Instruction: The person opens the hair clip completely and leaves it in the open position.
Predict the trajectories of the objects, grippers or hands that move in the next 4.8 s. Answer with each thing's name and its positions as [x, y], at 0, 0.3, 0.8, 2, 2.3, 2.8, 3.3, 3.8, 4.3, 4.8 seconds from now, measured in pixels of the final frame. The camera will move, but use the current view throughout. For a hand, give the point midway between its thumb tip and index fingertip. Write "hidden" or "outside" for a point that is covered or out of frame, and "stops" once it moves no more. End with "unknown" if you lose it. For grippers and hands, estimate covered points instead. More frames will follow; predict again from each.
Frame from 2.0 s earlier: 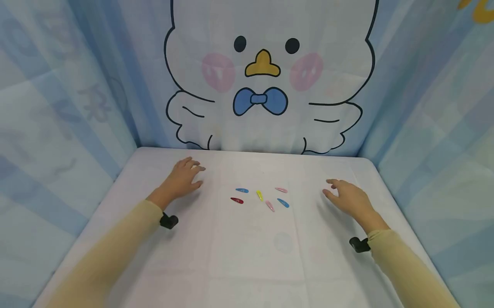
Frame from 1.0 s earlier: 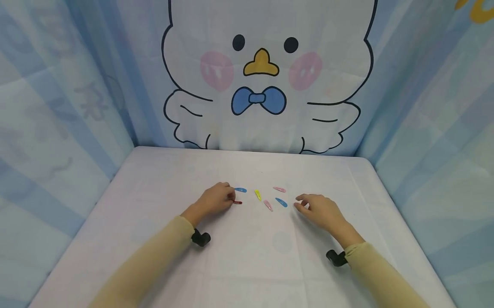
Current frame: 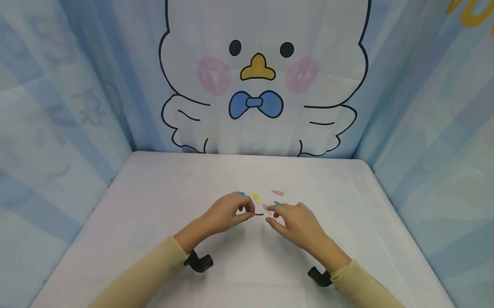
dark red snap hair clip: [259, 214] [261, 216] [262, 207] [260, 204] [261, 206] [260, 207] [259, 214] stops
left hand: [254, 215] [258, 216] [257, 209] [256, 202] [256, 206] [257, 209] [255, 217] [255, 216] [254, 217] [249, 215]
right hand: [269, 214] [268, 218] [270, 210] [268, 210] [267, 210] [264, 209] [265, 216] [265, 216] [267, 206] [266, 203]

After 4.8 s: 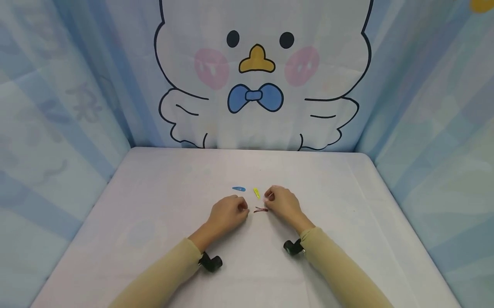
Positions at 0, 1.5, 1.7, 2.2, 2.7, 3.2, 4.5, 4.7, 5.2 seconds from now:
pink snap hair clip: [266, 203] [265, 206] [265, 205] [266, 201] [262, 199] [262, 208] [262, 220] stops
left hand: [249, 210] [263, 206] [261, 205] [261, 205] [260, 203] [258, 211] [239, 191] stops
right hand: [267, 198] [272, 205] [272, 205] [272, 204] [270, 204] [271, 210] [270, 218] stops

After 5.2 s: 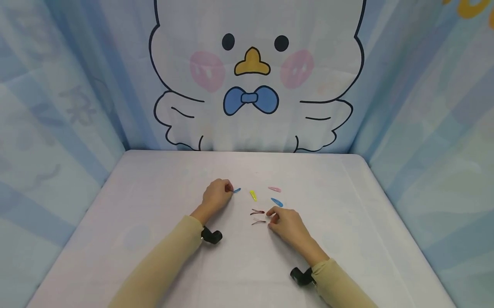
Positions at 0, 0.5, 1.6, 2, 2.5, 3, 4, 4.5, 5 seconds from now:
blue snap hair clip: [235, 191] [246, 202] [261, 211] [256, 208] [258, 201] [260, 215] [259, 232] stops
left hand: [233, 192] [245, 202] [257, 209] [252, 205] [254, 204] [254, 218] [254, 234] [242, 235] [238, 233]
right hand: [270, 220] [265, 210] [270, 212] [264, 209] [267, 204] [268, 214] [266, 231] [281, 202] [282, 204]

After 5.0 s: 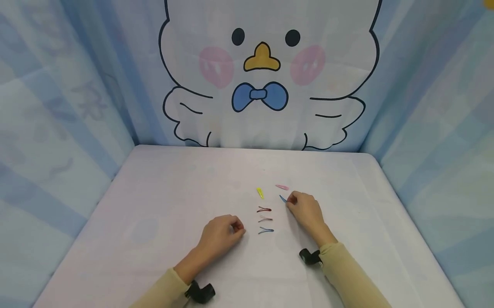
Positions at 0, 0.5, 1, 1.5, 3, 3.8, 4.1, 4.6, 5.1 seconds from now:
blue snap hair clip: [285, 200] [276, 200] [269, 209] [273, 208] [269, 213] [266, 241] stops
left hand: [245, 230] [259, 208] [265, 206] [267, 208] [264, 216] [262, 244] [263, 244] [263, 242] [263, 203]
right hand: [289, 203] [282, 203] [276, 209] [280, 209] [278, 212] [273, 239] stops

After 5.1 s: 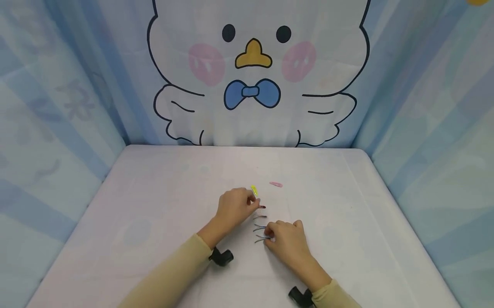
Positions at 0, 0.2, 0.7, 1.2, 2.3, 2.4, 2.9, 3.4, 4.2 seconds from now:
yellow snap hair clip: [255, 191] [255, 191] [255, 191] [257, 189] [266, 200] [267, 199] [270, 206] [267, 205] [263, 200]
left hand: [257, 201] [254, 186] [254, 186] [255, 187] [273, 203] [272, 202] [266, 204] [261, 205] [257, 200]
right hand: [267, 237] [267, 236] [268, 238] [267, 237] [273, 202] [274, 201] [275, 206] [275, 206] [271, 201]

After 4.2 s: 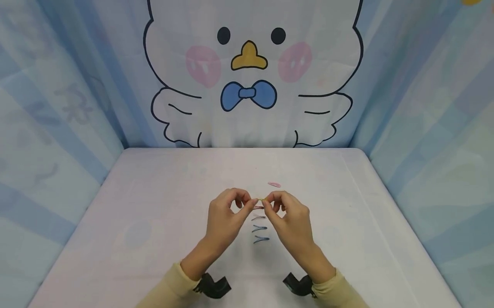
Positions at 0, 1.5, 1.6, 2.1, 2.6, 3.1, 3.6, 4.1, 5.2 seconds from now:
pink snap hair clip: [274, 185] [274, 185] [274, 185] [274, 185] [274, 184] [273, 184] [272, 185] [262, 186] [261, 185]
left hand: [255, 200] [254, 199] [255, 200] [254, 202] [247, 202] [240, 204] [243, 202] [252, 188] [256, 185]
right hand: [268, 201] [265, 198] [265, 200] [264, 200] [278, 187] [278, 184] [277, 185] [268, 185] [268, 184]

